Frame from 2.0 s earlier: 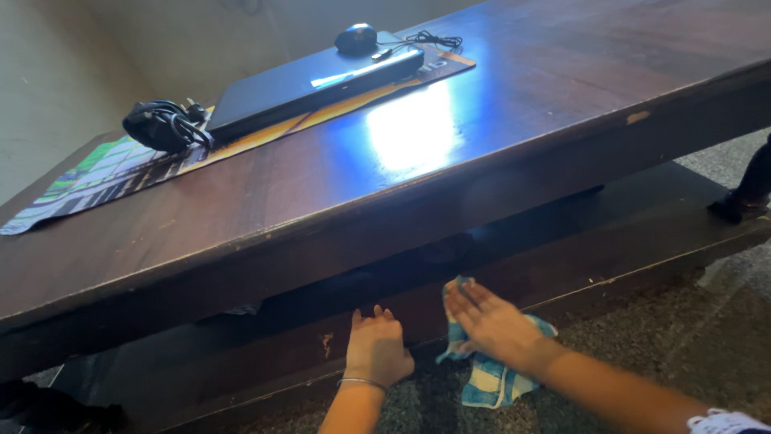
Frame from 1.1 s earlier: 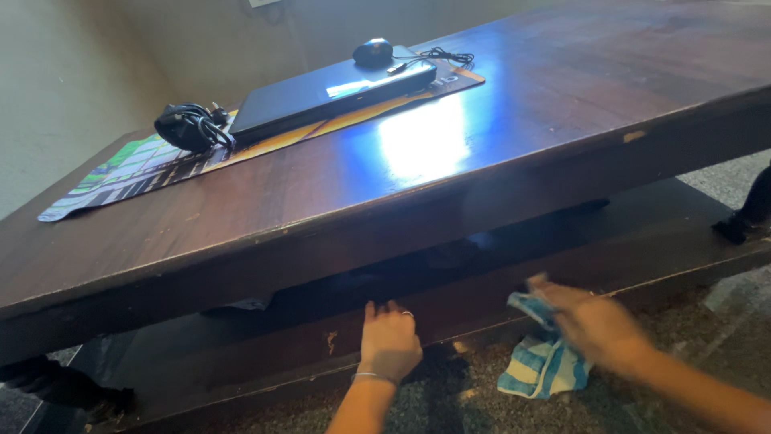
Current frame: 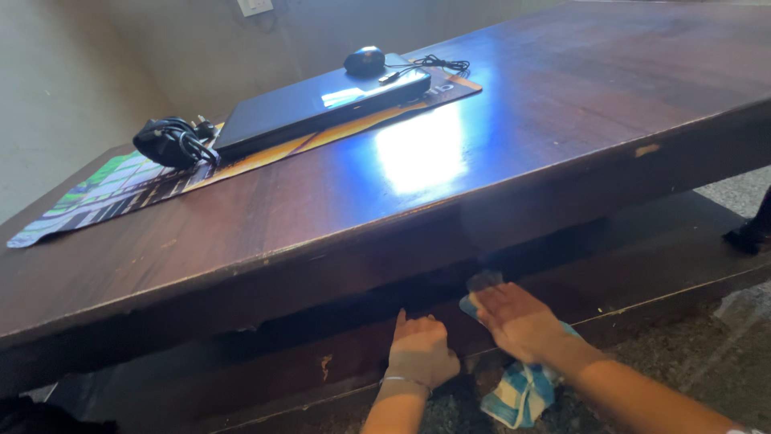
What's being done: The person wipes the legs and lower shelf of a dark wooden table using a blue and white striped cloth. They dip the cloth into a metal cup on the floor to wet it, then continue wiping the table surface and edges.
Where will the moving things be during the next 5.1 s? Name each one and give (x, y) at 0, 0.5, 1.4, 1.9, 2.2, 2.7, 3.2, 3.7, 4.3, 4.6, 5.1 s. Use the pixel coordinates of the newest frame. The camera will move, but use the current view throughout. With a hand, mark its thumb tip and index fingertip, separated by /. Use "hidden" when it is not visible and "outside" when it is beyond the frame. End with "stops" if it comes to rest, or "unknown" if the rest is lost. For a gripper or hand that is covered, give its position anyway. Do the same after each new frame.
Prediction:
blue and white striped cloth: (514, 374) (541, 359) (565, 326) (559, 329) (588, 343) (577, 350) (564, 362) (557, 373) (553, 369) (595, 357) (574, 364)
left hand: (445, 351)/(434, 336) (441, 347)/(438, 342) (442, 347)/(440, 334) (444, 352)/(437, 340) (443, 365)/(437, 309) (441, 368)/(435, 313) (439, 372)/(435, 316) stops
right hand: (477, 310)/(479, 290) (496, 304)/(493, 279) (514, 265)/(508, 239) (483, 318)/(470, 294) (539, 330)/(523, 291) (527, 334)/(540, 323) (560, 334)/(579, 321) (573, 333)/(592, 327) (563, 327)/(578, 325) (638, 302)/(653, 302) (534, 341)/(532, 330)

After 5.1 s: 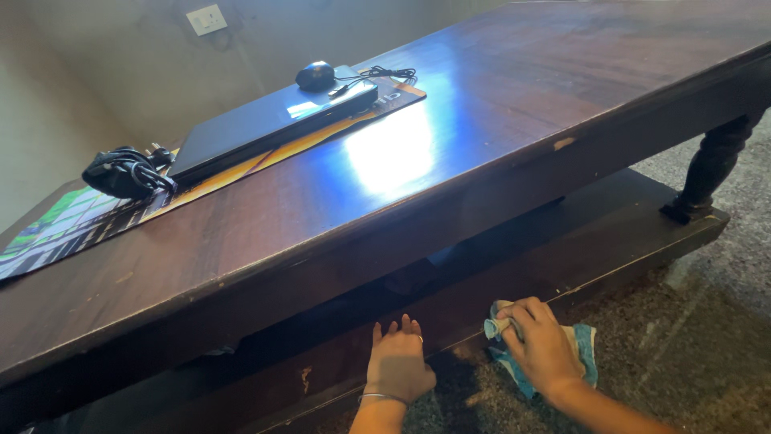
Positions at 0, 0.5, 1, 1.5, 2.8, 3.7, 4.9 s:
blue and white striped cloth: (542, 350) (573, 290) (526, 303) (538, 322) (603, 321) (583, 323) (581, 325)
left hand: (418, 370)/(411, 322) (421, 363)/(415, 319) (432, 364)/(412, 347) (447, 326)/(442, 285) (524, 315)/(514, 298) (512, 312)/(499, 303) (505, 304)/(504, 286)
right hand: (504, 332)/(502, 321) (547, 281)/(547, 274) (514, 271)/(513, 257) (508, 304)/(508, 274) (635, 284)/(626, 251) (593, 271)/(585, 250) (524, 272)/(528, 267)

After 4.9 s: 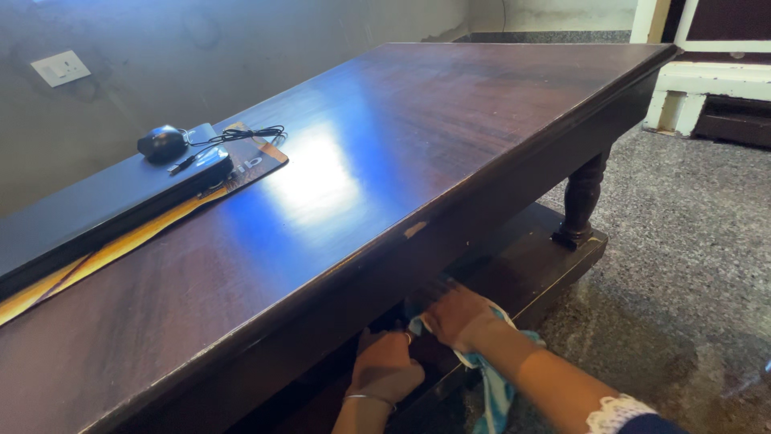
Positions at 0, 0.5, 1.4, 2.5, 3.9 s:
blue and white striped cloth: (488, 368) (518, 339) (515, 357) (537, 341) (518, 354)
left hand: (409, 366)/(408, 342) (414, 362)/(409, 333) (428, 376)/(410, 343) (428, 370)/(413, 361) (431, 374)/(411, 344)
right hand: (425, 322)/(431, 313) (519, 284)/(532, 257) (506, 338)/(511, 327) (564, 280)/(574, 268) (535, 295)/(531, 273)

